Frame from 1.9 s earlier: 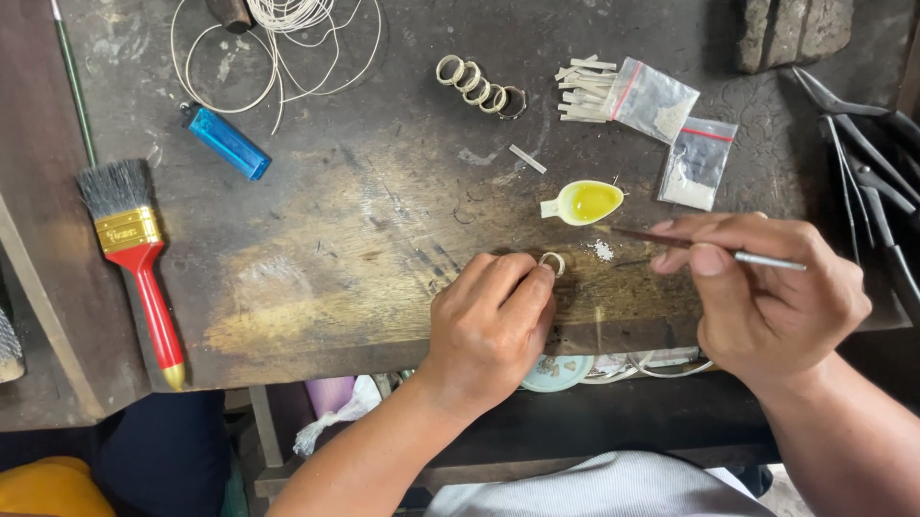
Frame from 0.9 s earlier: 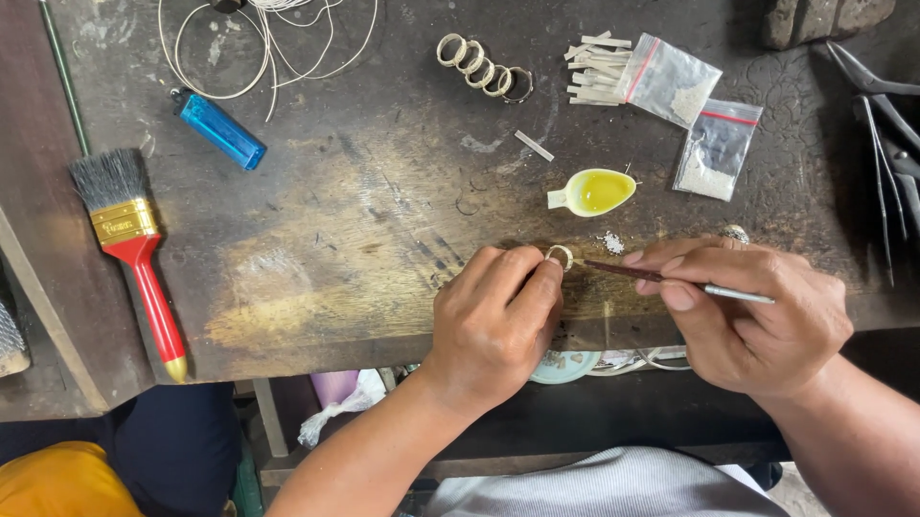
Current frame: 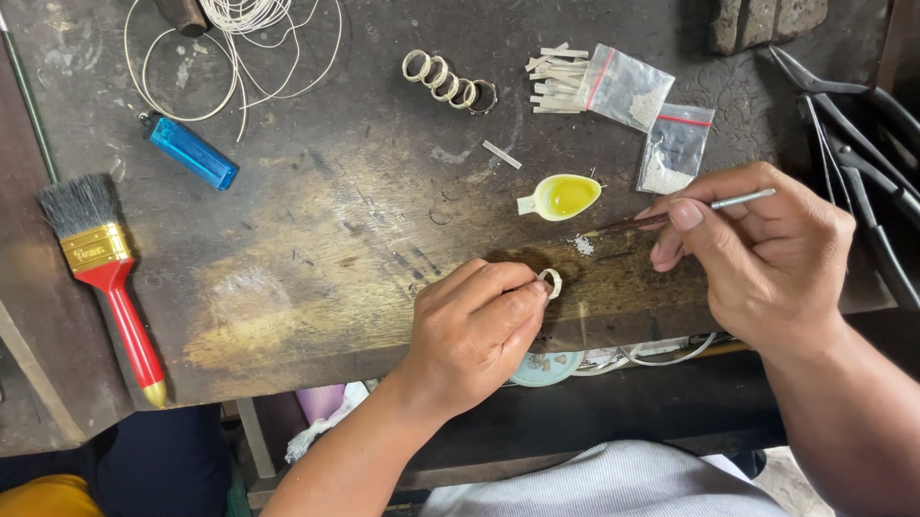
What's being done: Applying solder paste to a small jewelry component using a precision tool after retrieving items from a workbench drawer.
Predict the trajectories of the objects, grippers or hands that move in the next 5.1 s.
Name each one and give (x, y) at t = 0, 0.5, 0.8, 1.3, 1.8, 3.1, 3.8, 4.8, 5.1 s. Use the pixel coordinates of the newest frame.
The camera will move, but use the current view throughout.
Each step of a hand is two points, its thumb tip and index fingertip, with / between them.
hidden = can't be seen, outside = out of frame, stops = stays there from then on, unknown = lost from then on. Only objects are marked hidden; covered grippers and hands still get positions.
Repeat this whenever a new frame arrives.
thin brown brush with silver end: (673, 215) (664, 244) (650, 252) (647, 252) (646, 253) (646, 253) (647, 251) (672, 217) (668, 218)
right hand: (673, 204)/(667, 203) (685, 229)/(671, 235) (666, 245)/(655, 248) (662, 242)/(652, 246) (655, 242)/(650, 247) (658, 243)/(652, 247) (660, 241)/(655, 245) (679, 196)/(676, 209) (674, 197)/(673, 210)

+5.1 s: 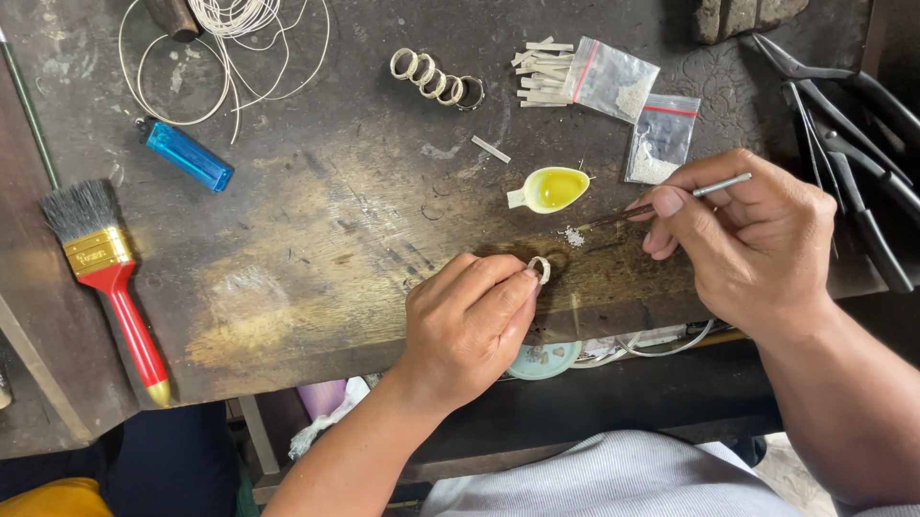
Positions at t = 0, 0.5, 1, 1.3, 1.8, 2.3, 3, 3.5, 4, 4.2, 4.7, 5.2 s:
thin brown brush with silver end: (653, 207) (644, 231) (625, 235) (627, 234) (632, 235) (632, 234) (632, 236) (634, 237) (636, 234) (636, 235) (638, 235) (630, 237)
right hand: (657, 186)/(658, 198) (659, 215)/(653, 223) (632, 226)/(628, 228) (637, 225)/(633, 227) (644, 225)/(641, 230) (645, 225)/(640, 227) (645, 223)/(642, 229) (653, 228)/(644, 234) (660, 220)/(647, 234) (660, 221)/(647, 235) (655, 224)/(645, 228) (641, 229)/(637, 232)

